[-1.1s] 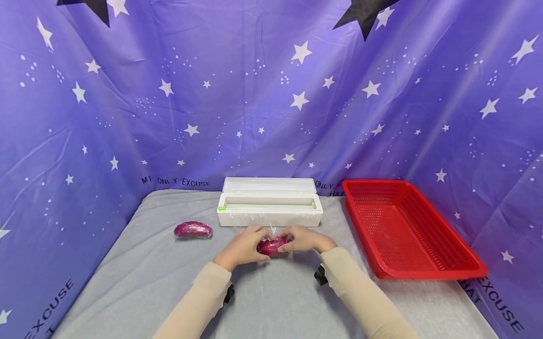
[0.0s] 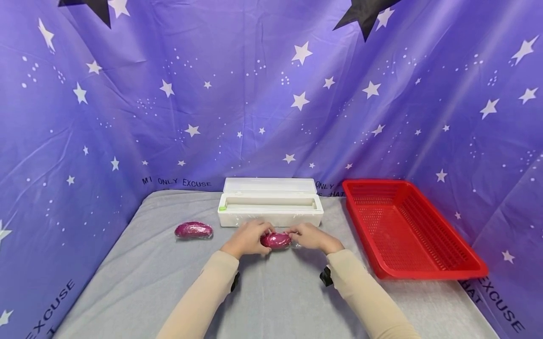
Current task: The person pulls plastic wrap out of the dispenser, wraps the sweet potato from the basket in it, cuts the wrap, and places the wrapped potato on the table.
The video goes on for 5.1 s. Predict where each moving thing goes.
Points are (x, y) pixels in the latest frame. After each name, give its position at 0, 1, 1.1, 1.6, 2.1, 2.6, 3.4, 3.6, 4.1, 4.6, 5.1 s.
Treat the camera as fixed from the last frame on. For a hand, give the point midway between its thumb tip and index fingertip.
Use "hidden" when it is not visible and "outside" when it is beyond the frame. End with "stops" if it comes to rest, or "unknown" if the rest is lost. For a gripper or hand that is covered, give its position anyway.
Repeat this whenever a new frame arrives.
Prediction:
purple sweet potato: (276, 240) (273, 234) (274, 234) (276, 230) (275, 231) (275, 232) (274, 233) (274, 232) (277, 228) stops
clear plastic wrap sheet: (275, 229) (273, 226) (273, 226) (273, 224) (273, 224) (272, 226) (266, 227) (265, 227) (297, 235) stops
left hand: (276, 243) (277, 234) (277, 234) (273, 232) (273, 232) (264, 219) (228, 207) stops
right hand: (291, 235) (281, 236) (281, 235) (280, 231) (281, 229) (282, 230) (282, 227) (280, 225) (261, 217) (239, 209) (228, 207)

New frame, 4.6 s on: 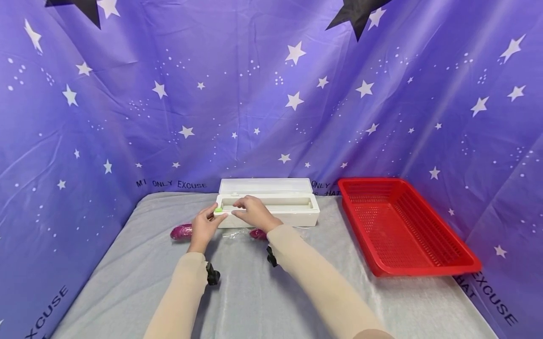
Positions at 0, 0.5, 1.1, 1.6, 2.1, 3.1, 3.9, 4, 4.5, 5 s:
green slide cutter: (219, 210) (219, 210) (220, 209) (222, 209) (224, 208) (226, 209) (238, 210) (239, 210) (243, 209) (248, 210)
right hand: (235, 210) (224, 208) (225, 211) (228, 210) (230, 210) (233, 209) (243, 210) (243, 210) (249, 209) (254, 209)

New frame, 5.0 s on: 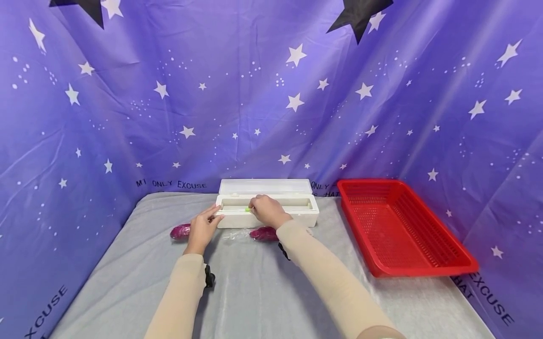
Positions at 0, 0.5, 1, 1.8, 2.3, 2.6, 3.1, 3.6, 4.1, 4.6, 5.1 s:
green slide cutter: (249, 210) (258, 209) (267, 209) (285, 209) (294, 209) (294, 209) (305, 209) (310, 209) (314, 210) stops
right hand: (254, 209) (263, 209) (272, 209) (290, 210) (299, 210) (300, 210) (311, 210) (316, 209) (322, 209) (322, 210) (313, 211)

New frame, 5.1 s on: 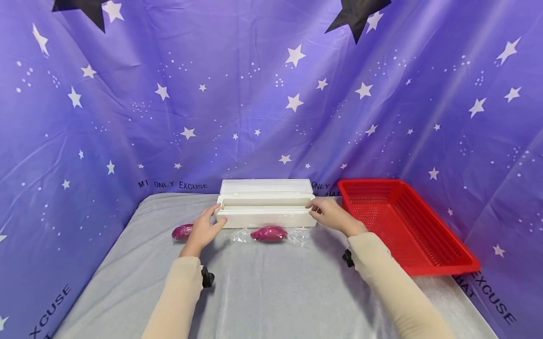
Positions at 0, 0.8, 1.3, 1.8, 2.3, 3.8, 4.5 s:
purple sweet potato: (269, 234) (269, 233) (270, 232) (271, 235) (272, 235) (272, 245) (272, 257)
clear plastic wrap sheet: (269, 231) (269, 229) (270, 228) (271, 230) (272, 230) (272, 237) (273, 248)
left hand: (225, 211) (256, 224) (269, 235) (269, 238) (270, 238) (271, 247) (268, 258)
right hand: (313, 211) (286, 229) (282, 234) (282, 237) (282, 235) (284, 245) (285, 254)

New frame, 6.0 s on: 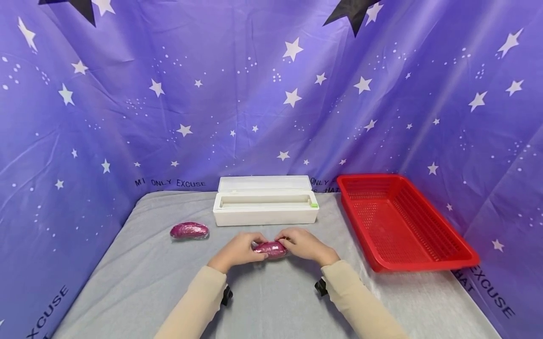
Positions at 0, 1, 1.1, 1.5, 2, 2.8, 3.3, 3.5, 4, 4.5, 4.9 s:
clear plastic wrap sheet: (271, 248) (270, 242) (270, 241) (271, 247) (271, 246) (274, 247) (275, 262) (276, 264) (276, 266) (276, 253) (276, 251)
left hand: (270, 253) (267, 237) (267, 236) (268, 240) (269, 234) (265, 250) (271, 251) (272, 256) (280, 276) (280, 265) (276, 258)
right hand: (282, 242) (277, 236) (276, 233) (276, 239) (278, 238) (278, 241) (279, 249) (280, 249) (281, 249) stops

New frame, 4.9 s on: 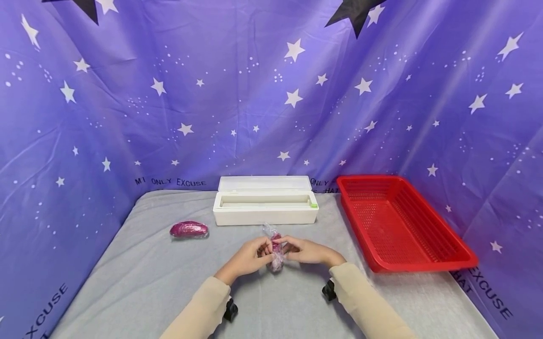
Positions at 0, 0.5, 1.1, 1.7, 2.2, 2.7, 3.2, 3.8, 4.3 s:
left hand: (275, 257) (274, 253) (276, 249) (277, 250) (277, 250) (277, 251) (276, 249) (276, 244) (274, 254)

